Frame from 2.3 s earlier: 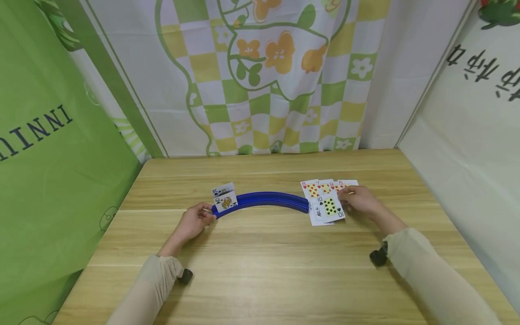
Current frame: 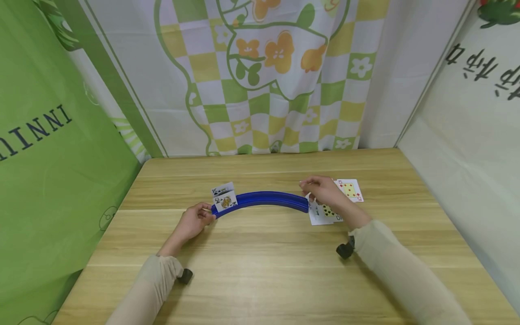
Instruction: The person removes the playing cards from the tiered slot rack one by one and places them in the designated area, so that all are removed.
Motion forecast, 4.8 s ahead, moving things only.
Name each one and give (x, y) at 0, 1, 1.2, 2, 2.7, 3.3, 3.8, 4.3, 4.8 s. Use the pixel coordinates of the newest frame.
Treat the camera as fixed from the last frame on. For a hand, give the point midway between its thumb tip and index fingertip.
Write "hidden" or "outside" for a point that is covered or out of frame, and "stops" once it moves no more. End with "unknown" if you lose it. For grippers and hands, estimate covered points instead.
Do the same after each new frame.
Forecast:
right hand: (305, 185) (281, 186) (277, 187) (266, 188) (258, 190) (251, 191) (246, 193) (241, 193) (238, 195)

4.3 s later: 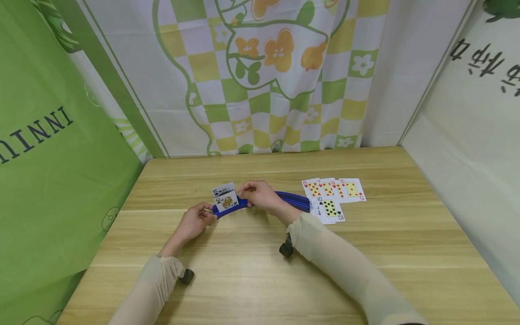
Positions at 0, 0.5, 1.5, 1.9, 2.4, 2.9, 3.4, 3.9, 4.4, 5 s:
queen of clubs playing card: (227, 202) (228, 203) (238, 203) (243, 207) (250, 206) (259, 204) (268, 201) (278, 199) (285, 198) (294, 197)
right hand: (242, 193) (239, 195) (243, 193) (247, 193) (255, 191) (264, 188) (274, 186) (284, 183) (292, 183) (302, 182)

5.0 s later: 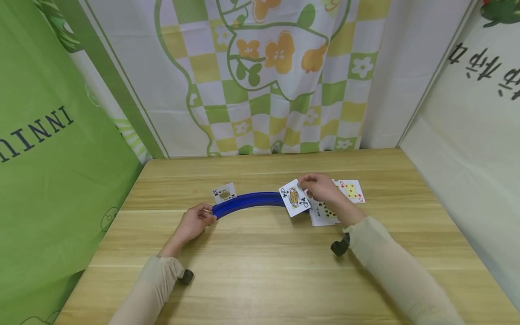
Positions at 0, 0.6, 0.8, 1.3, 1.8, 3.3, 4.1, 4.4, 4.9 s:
queen of clubs playing card: (294, 198) (306, 197) (312, 197) (321, 197) (329, 201) (341, 212) stops
right hand: (302, 183) (315, 183) (320, 182) (329, 183) (338, 188) (353, 195) (338, 189) (333, 188) (322, 187)

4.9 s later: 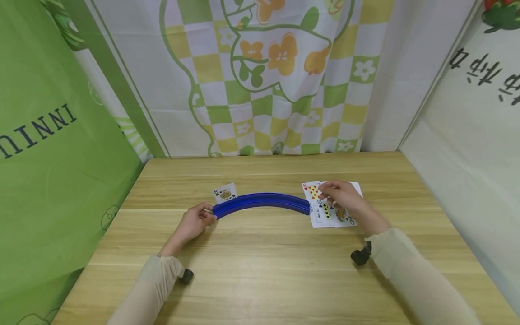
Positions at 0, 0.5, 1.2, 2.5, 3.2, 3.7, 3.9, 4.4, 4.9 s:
right hand: (323, 188) (310, 186) (294, 184) (269, 184) (257, 185) (247, 186) (244, 186) (239, 186) (238, 187)

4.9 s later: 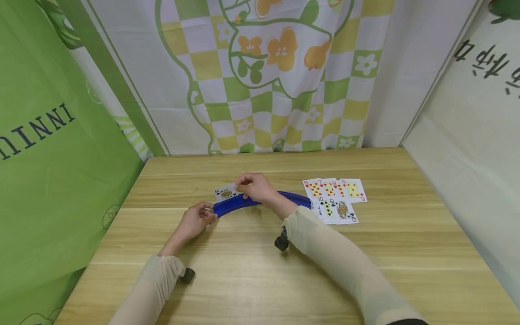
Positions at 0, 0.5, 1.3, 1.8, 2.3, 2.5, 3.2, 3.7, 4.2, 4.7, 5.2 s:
king of spades playing card: (227, 192) (230, 188) (244, 191) (253, 191) (264, 191) (268, 191) (283, 191) (294, 189) (304, 189) (316, 189) (329, 191)
right hand: (239, 186) (243, 181) (254, 180) (264, 180) (274, 179) (278, 179) (294, 178) (305, 177) (315, 177) (328, 177) (340, 179)

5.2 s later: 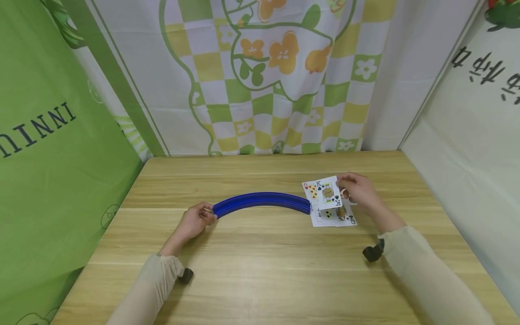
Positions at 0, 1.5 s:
king of spades playing card: (328, 192) (354, 206)
right hand: (339, 181) (364, 193)

